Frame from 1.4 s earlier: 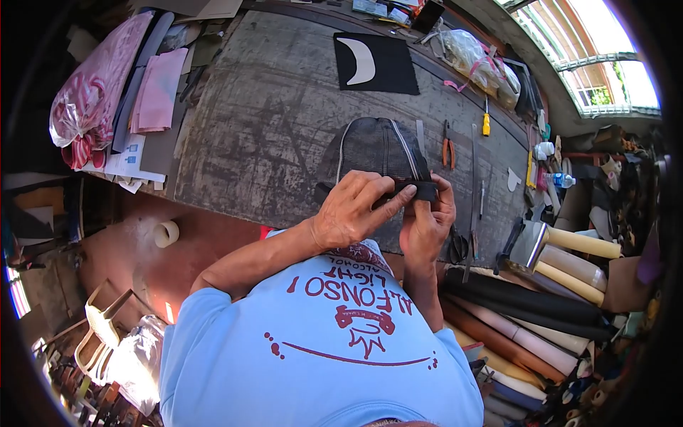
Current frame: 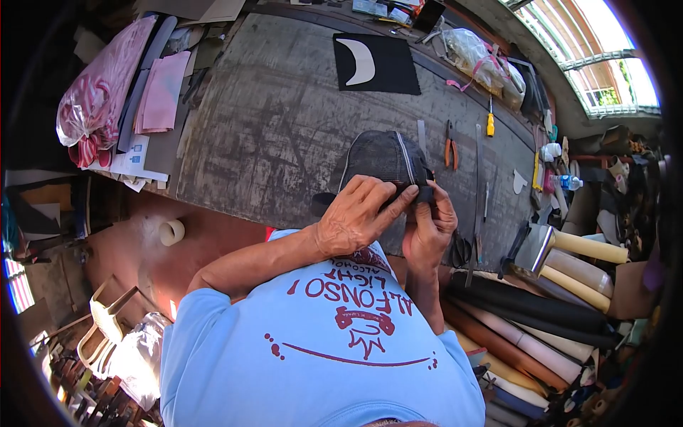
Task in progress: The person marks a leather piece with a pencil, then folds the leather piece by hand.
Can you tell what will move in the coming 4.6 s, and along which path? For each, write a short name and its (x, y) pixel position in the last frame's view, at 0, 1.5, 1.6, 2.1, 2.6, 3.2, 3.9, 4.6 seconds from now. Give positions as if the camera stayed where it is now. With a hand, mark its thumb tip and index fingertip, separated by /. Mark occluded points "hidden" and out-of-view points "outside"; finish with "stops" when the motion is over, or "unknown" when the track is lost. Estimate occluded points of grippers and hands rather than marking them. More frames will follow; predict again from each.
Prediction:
black mesh cap with strap: (382, 165) (387, 185) (388, 196) (365, 192) (359, 191) (364, 182) (367, 177) (365, 184)
left hand: (387, 213)/(418, 188) (379, 200)/(394, 178) (390, 193)/(403, 169) (391, 181)/(396, 162) (384, 175)/(388, 163) (386, 169)/(390, 157) (379, 161)/(384, 148) (379, 162)/(387, 147)
right hand: (422, 199)/(426, 181) (421, 191)/(419, 181) (416, 189)/(414, 181) (401, 175)/(401, 167) (396, 172)/(403, 163) (398, 166)/(402, 154) (396, 158)/(399, 147) (389, 167)/(398, 152)

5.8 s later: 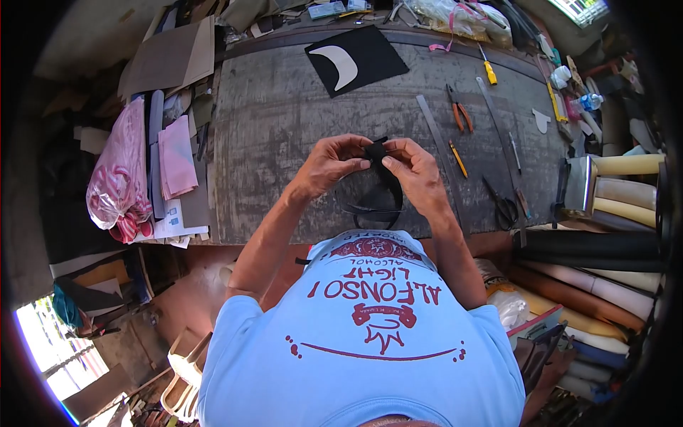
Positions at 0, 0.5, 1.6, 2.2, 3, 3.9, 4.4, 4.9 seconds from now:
black mesh cap with strap: (371, 188) (360, 180) (354, 179) (354, 180) (350, 179) (364, 198) (360, 186) (364, 185)
left hand: (370, 164)/(373, 150) (360, 153)/(363, 149) (349, 150)/(351, 146) (350, 156)/(348, 144) (347, 162)/(349, 151) (343, 178)/(342, 166) (343, 165)/(342, 153) (350, 160)/(349, 149)
right hand: (386, 159)/(384, 149) (375, 145)/(374, 140) (360, 150)/(360, 151) (360, 151)/(357, 150) (352, 167)/(353, 157) (380, 181)/(371, 172) (374, 177)/(376, 158) (380, 176)/(380, 162)

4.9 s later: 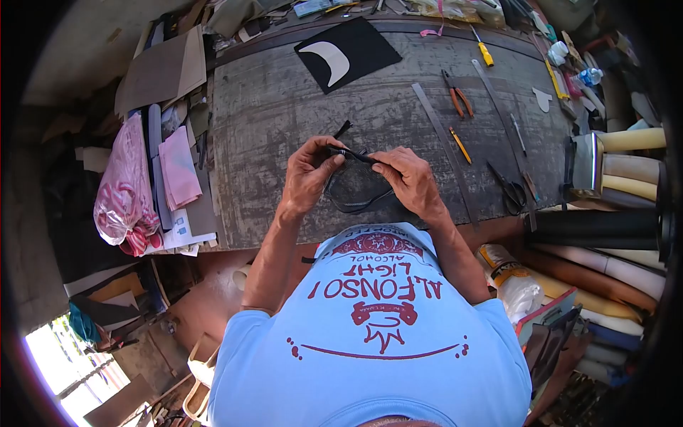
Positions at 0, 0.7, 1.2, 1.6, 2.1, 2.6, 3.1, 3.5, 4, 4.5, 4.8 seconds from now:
black mesh cap with strap: (360, 181) (379, 183) (372, 176) (360, 181) (358, 186) (356, 180) (356, 183) (359, 185) (369, 183) (376, 198) (384, 207)
left hand: (343, 157)/(341, 146) (365, 162)/(364, 149) (361, 158)/(357, 139) (354, 155)/(357, 144) (347, 154)/(349, 145) (336, 150)/(336, 142) (340, 153)/(342, 145) (346, 157)/(347, 149) (353, 161)/(356, 152) (370, 169)/(376, 161) (332, 158)/(346, 161)
right hand: (375, 171)/(375, 156) (378, 167)/(375, 158) (374, 166)/(375, 152) (375, 169)/(364, 151) (380, 180)/(362, 157) (384, 184)/(372, 155) (356, 168)/(359, 151) (357, 167)/(359, 161) (371, 164)/(366, 164) (393, 178)/(386, 175) (435, 199)/(427, 186)

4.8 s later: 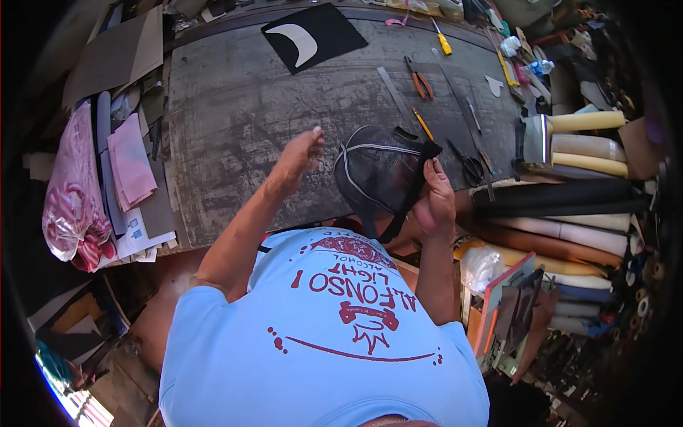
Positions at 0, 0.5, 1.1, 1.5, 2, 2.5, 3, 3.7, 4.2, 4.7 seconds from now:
black mesh cap with strap: (381, 174) (405, 221) (449, 321) (445, 363) (442, 358) (439, 346) (434, 342) (432, 344) (425, 342) (419, 342)
left hand: (320, 130)/(326, 136) (391, 172)/(408, 188) (460, 318)/(474, 303) (456, 362)/(463, 357) (460, 354)/(459, 348) (458, 341)/(458, 337) (449, 343)/(451, 339) (445, 342)/(447, 338) (442, 344)/(441, 341) (434, 339)/(434, 337)
right hand: (432, 162)/(423, 151) (454, 240)/(452, 220) (460, 331)/(457, 327) (455, 363)/(453, 359) (457, 360)/(452, 357) (455, 349)/(448, 346) (450, 345)/(444, 343) (445, 346)/(441, 343) (437, 344)/(435, 340) (432, 345)/(432, 342)

